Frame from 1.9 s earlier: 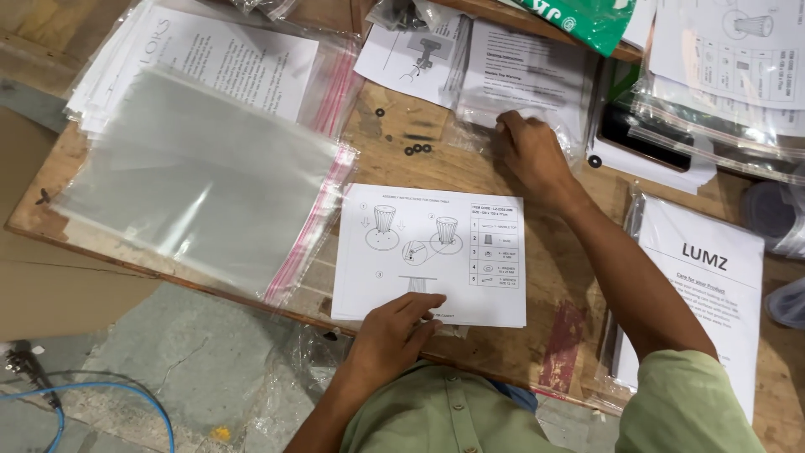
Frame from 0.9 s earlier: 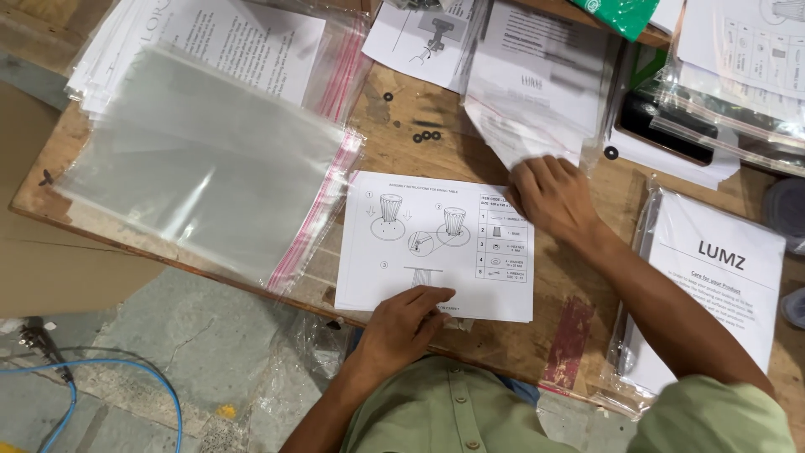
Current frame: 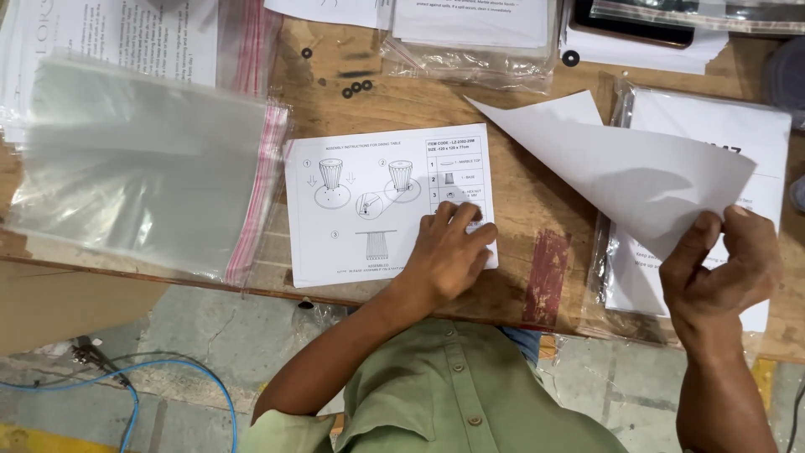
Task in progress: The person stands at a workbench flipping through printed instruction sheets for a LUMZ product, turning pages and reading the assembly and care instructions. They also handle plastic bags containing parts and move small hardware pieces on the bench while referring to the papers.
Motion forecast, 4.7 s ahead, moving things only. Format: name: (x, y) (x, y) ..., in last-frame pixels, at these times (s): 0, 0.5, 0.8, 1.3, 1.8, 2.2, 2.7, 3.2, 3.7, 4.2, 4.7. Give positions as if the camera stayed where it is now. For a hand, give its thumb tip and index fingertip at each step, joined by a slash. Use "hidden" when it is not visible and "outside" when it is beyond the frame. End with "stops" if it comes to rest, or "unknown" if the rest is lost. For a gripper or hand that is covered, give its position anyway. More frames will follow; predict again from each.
assembly diagram sheet: (392, 204) (331, 180) (457, 217) (473, 224) (489, 220) (526, 148) (462, 170) (403, 228) (370, 185) (335, 190) (240, 209)
LUMZ care sheet: (629, 174) (541, 235) (568, 258) (570, 237) (495, 226) hidden hidden hidden hidden hidden hidden
clear plastic bag with pink strip: (151, 167) (151, 167) (151, 167) (151, 167) (151, 167) (151, 167) (160, 196) (150, 190) (140, 185) (152, 185) (172, 198)
left hand: (483, 260)/(492, 236) (377, 245)/(369, 236) (527, 280)/(520, 268) (543, 304)/(538, 283) (407, 222)/(377, 175) (305, 206)/(253, 180) (199, 232)/(194, 228) (199, 240)/(213, 212) (228, 259)/(230, 231) (230, 257)/(225, 228) (281, 260)/(279, 219)
right hand: (711, 218)/(738, 214) (618, 304)/(604, 289) (586, 290)/(565, 271) (558, 249)/(559, 224) (603, 233)/(607, 216) (595, 219)/(607, 204) (540, 236)/(544, 211) (482, 228)/(479, 211) (435, 202)/(432, 186) (393, 217)/(385, 197) (317, 239)/(309, 222)

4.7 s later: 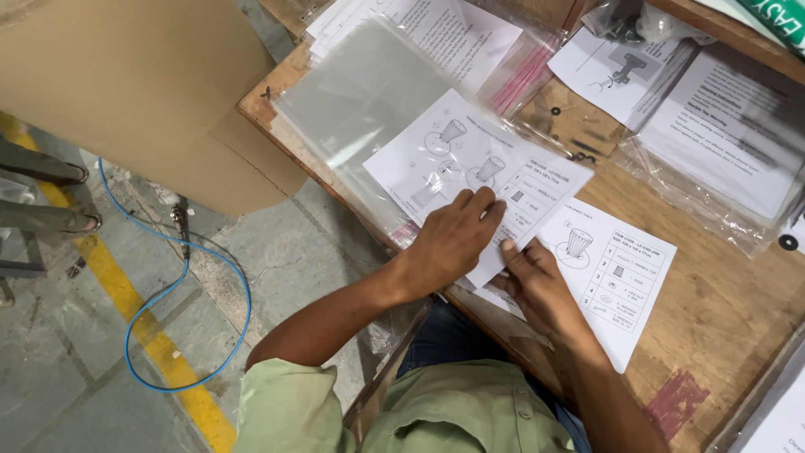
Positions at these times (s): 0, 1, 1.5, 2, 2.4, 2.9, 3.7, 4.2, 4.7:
assembly diagram sheet: (475, 180) outside outside hidden hidden hidden outside stops
assembly diagram sheet: (581, 271) (581, 271) (581, 271) (564, 247) (556, 240) (545, 242) stops
stack of assembly diagram sheets: (581, 273) (581, 273) (581, 273) (566, 249) (542, 249) stops
LUMZ care sheet: (729, 126) (729, 126) (729, 126) (729, 126) (729, 126) (729, 126) (729, 126) (729, 126) (739, 109)
clear plastic bag with pink strip: (421, 145) outside outside hidden hidden hidden outside stops
left hand: (470, 235)/(497, 204) outside (784, 228)/outside (581, 331)/(595, 271) (650, 299)/(634, 254) (630, 278)/(630, 272) (625, 273)/(629, 279) (605, 256)/(602, 262) (602, 260)/(599, 265)
right hand: (516, 237)/(507, 221) outside outside (645, 289)/(671, 267) (634, 292)/(658, 266) (635, 300)/(668, 264) (614, 304)/(637, 259) (685, 193)/(696, 151) (685, 154)/(695, 134)

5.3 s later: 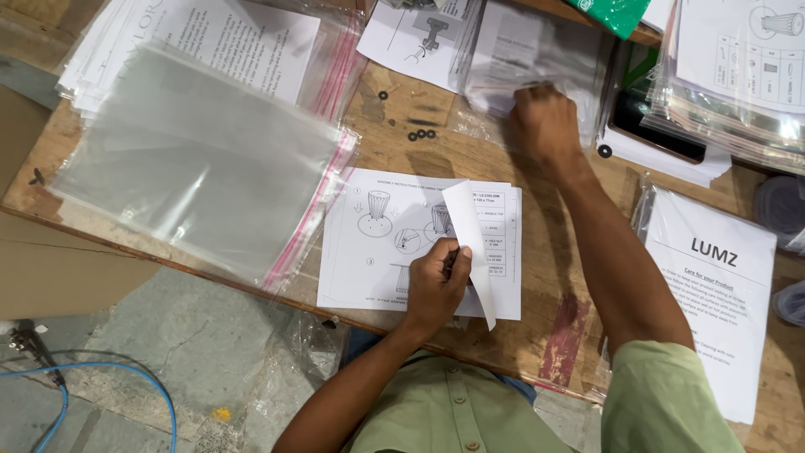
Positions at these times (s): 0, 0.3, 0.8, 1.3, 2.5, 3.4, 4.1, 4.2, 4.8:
assembly diagram sheet: (413, 242) (413, 238) (450, 247) (528, 256) (526, 212) (420, 219) (373, 221) (337, 226) (291, 206)
LUMZ care sheet: (535, 63) (521, 132) (549, 287) (602, 282) hidden hidden hidden hidden hidden
clear plastic bag with pink strip: (201, 166) (201, 166) (201, 166) (201, 166) (213, 165) (190, 164) (203, 170) (208, 174) (266, 188)
left hand: (470, 252)/(471, 255) (456, 248)/(460, 257) (521, 248)/(510, 253) (549, 265)/(541, 263) (272, 226)/(262, 214) (277, 235)/(280, 212) (286, 253)/(294, 228) (304, 254)/(313, 221) (365, 280)/(375, 238)
right hand: (519, 116)/(520, 112) (525, 209)/(533, 200) (571, 323)/(570, 317) (580, 283)/(586, 263) (591, 265)/(595, 239) (495, 224)/(491, 221) (437, 235)/(426, 219) (411, 236)/(402, 213) (386, 241)/(372, 231)

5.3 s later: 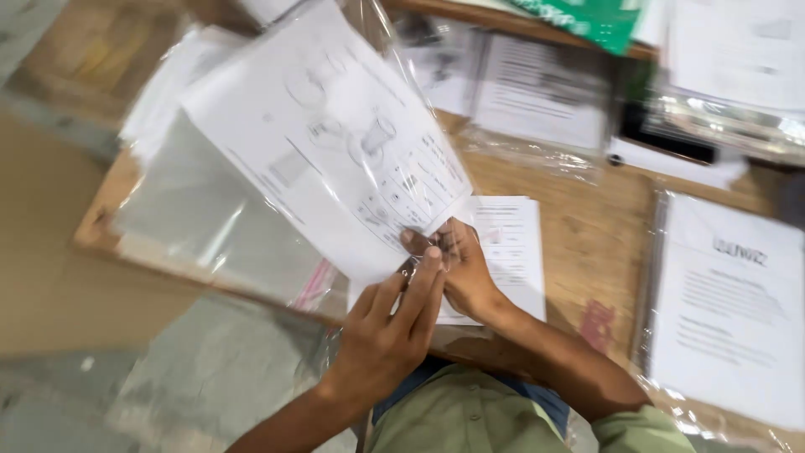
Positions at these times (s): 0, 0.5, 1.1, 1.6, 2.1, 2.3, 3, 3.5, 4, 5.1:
assembly diagram sheet: (330, 141) (767, 34) (723, 77) stops
assembly diagram sheet: (503, 252) (503, 252) (438, 269) (436, 265) (439, 264) (439, 264) (436, 258) stops
stack of assembly diagram sheets: (503, 254) (503, 254) (459, 259) (447, 257) (436, 257) stops
LUMZ care sheet: (543, 91) (543, 91) (543, 91) (543, 91) (543, 91) (531, 95) (538, 94) (537, 95) (517, 159) (508, 211)
clear plastic bag with pink strip: (333, 136) (763, 51) (722, 87) stops
left hand: (421, 299)/(435, 262) (530, 279)/(578, 259) (452, 324)/(468, 295) (468, 337)/(471, 301) (472, 341)/(470, 302) (472, 341)/(470, 301) (472, 341)/(470, 303) (473, 345)/(472, 304) (475, 346)/(468, 299) (498, 293)/(492, 277)
right hand: (418, 249)/(419, 223) (718, 86)/(716, 92) (727, 201)/(723, 183) (542, 202)/(538, 191) (530, 177)/(524, 137) (525, 172)/(513, 149) (531, 141)/(526, 133) (538, 137)/(535, 132) (519, 217)/(531, 215) (529, 308)/(505, 276)

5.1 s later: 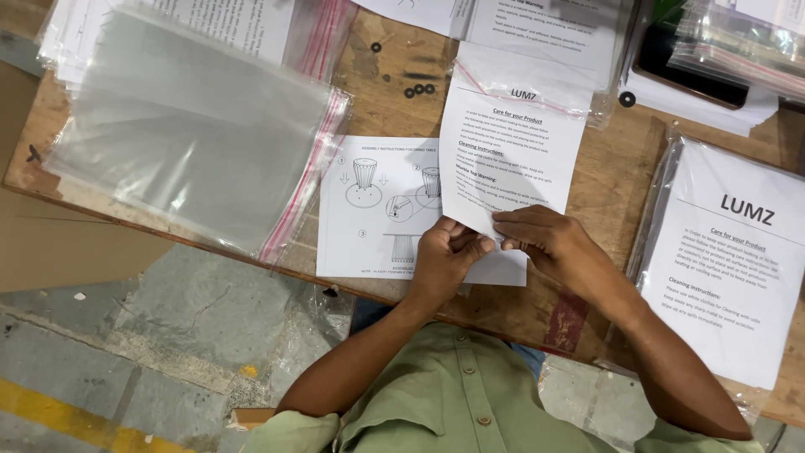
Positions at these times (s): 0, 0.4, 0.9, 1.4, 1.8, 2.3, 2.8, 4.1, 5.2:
LUMZ care sheet: (509, 148) (512, 147) (518, 212) (548, 227) (556, 258) (596, 293) (657, 272) (653, 283) (650, 282)
LUMZ care sheet: hidden hidden (541, 88) (570, 24) (600, 78) stops
left hand: (490, 240)/(485, 222) (480, 230)/(478, 212) (454, 168)/(494, 170) (515, 76)/(485, 60) (475, 209)/(461, 159) (518, 268)/(512, 199) (501, 304)/(517, 269) (476, 302)/(511, 265) (473, 301)/(500, 266)
right hand: (523, 257)/(499, 222) (510, 236)/(503, 207) (549, 309)/(552, 291) (567, 343)/(580, 316) (617, 313)/(644, 299) (695, 345)/(683, 328) (710, 332)/(728, 310) (696, 339)/(699, 322) (691, 334)/(695, 318)

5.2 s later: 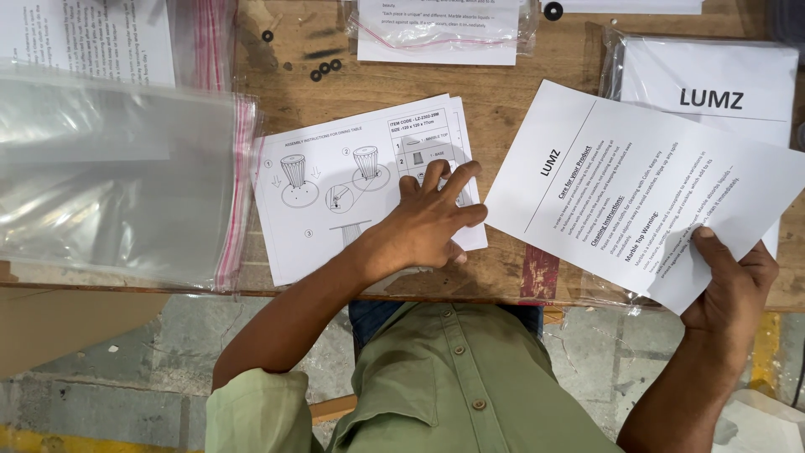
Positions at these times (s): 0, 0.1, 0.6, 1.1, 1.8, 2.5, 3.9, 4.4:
assembly diagram sheet: (365, 189) (364, 189) (356, 189) (362, 194) (351, 201) (467, 221) (449, 224) (481, 240)
LUMZ care sheet: (644, 191) (643, 191) (642, 186) (642, 188) (639, 184) (636, 187) (520, 191) (526, 137)
left hand: (455, 266)/(475, 222) (456, 260)/(479, 218) (454, 253)/(476, 213) (436, 151)/(423, 94) (412, 138)/(417, 120) (597, 140)/(587, 117) (384, 187)/(351, 158) (298, 186)/(247, 168)
right hand: (703, 236)/(705, 216) (702, 235)/(705, 216) (698, 230)/(700, 207) (698, 233)/(697, 213) (706, 223)/(703, 205) (652, 204)/(650, 179) (559, 198)/(561, 184) (574, 183)/(584, 166)

